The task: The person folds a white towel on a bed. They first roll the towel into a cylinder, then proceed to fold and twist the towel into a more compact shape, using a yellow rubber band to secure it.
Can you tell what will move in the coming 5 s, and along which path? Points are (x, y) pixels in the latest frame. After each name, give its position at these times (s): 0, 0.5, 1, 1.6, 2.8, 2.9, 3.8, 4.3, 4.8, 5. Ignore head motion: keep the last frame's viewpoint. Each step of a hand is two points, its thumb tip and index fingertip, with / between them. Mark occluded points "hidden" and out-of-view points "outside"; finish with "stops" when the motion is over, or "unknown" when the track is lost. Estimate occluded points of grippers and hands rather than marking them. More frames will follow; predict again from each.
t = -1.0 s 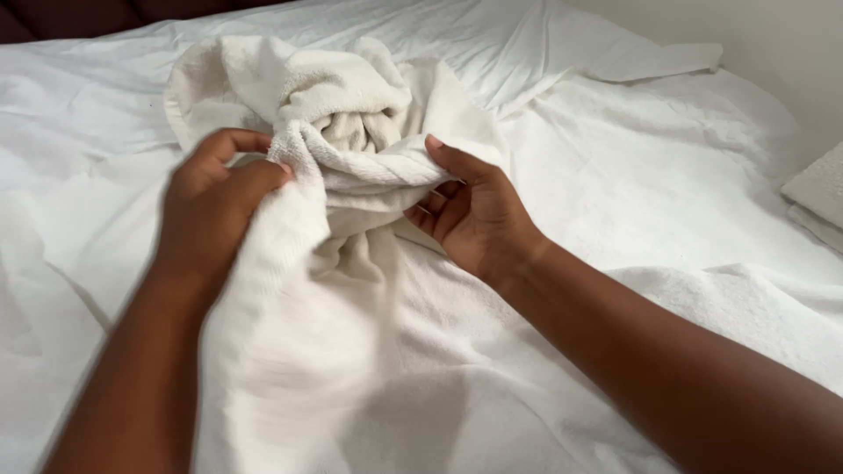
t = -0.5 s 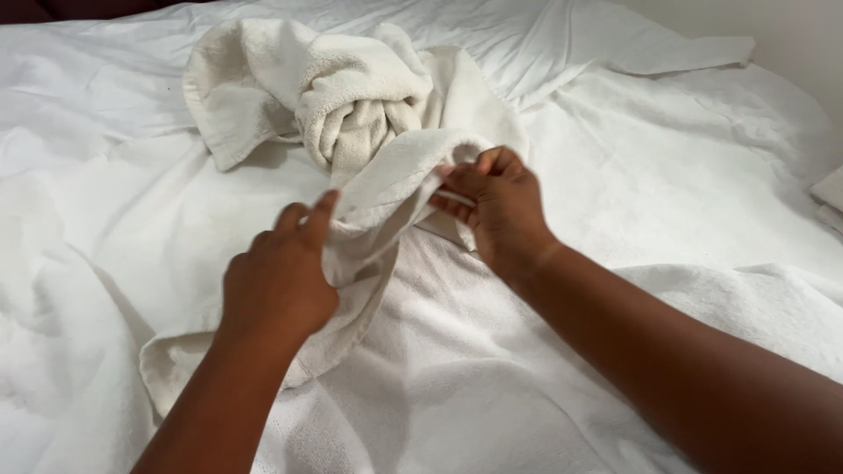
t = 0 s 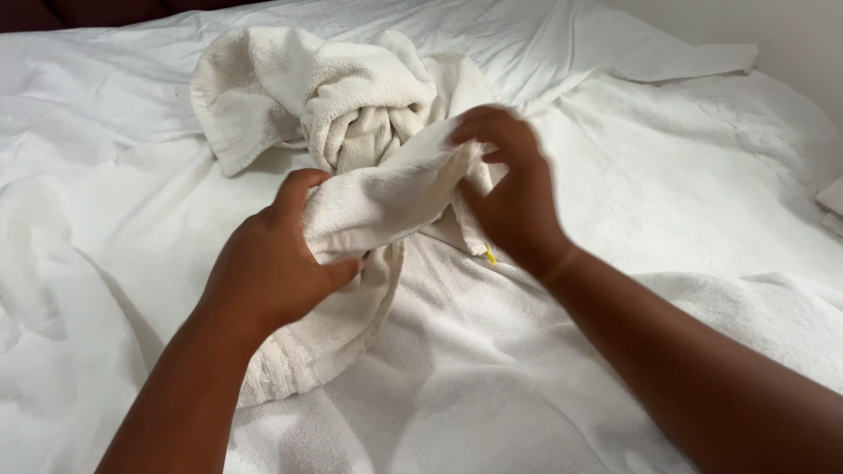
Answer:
off-white terry towel: (362, 184) (375, 162) (361, 160) (355, 180) (359, 184) (356, 183) (365, 168) (365, 160) (359, 165) (361, 171)
left hand: (351, 260)/(318, 180) (361, 233)/(347, 168) (456, 304)/(458, 289) (398, 313)/(389, 286) (303, 306)/(303, 286) (293, 300)/(295, 284) (280, 276)/(284, 260) (273, 269)/(270, 228) (280, 260)/(283, 215) (275, 277)/(288, 239)
right hand: (455, 176)/(454, 139) (401, 210)/(402, 188) (448, 152)/(439, 128) (416, 262)/(404, 244) (456, 284)/(455, 265) (455, 272)/(453, 259) (565, 157)/(562, 149) (552, 168)/(566, 140) (481, 206)/(508, 176) (466, 228)/(478, 205)

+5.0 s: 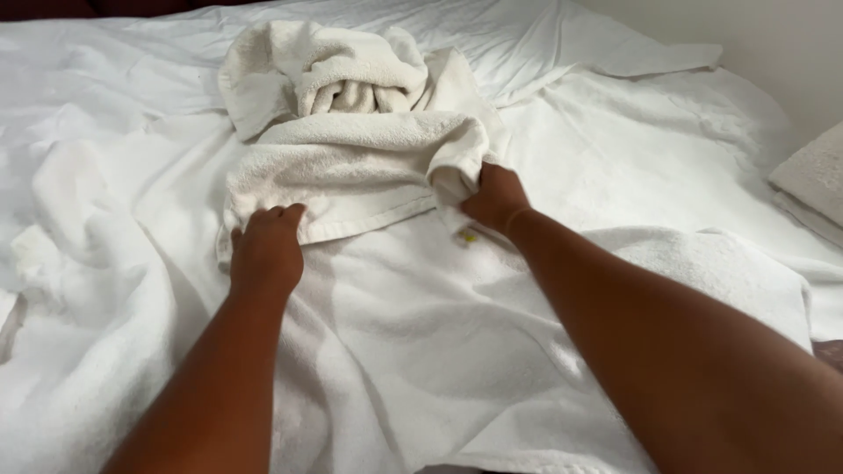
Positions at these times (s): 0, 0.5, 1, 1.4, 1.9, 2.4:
off-white terry towel: (362, 142) (376, 167) (389, 175) (394, 184) (390, 168) (391, 189)
left hand: (282, 235)/(295, 203) (207, 262)/(271, 219) (226, 284)/(278, 249) (235, 321)/(284, 286) (401, 238)/(395, 192) (297, 172)/(290, 184)
right hand: (456, 198)/(468, 179) (639, 149)/(622, 151) (663, 190)/(657, 192) (686, 202)/(698, 194) (396, 198)/(400, 165) (463, 159)/(469, 169)

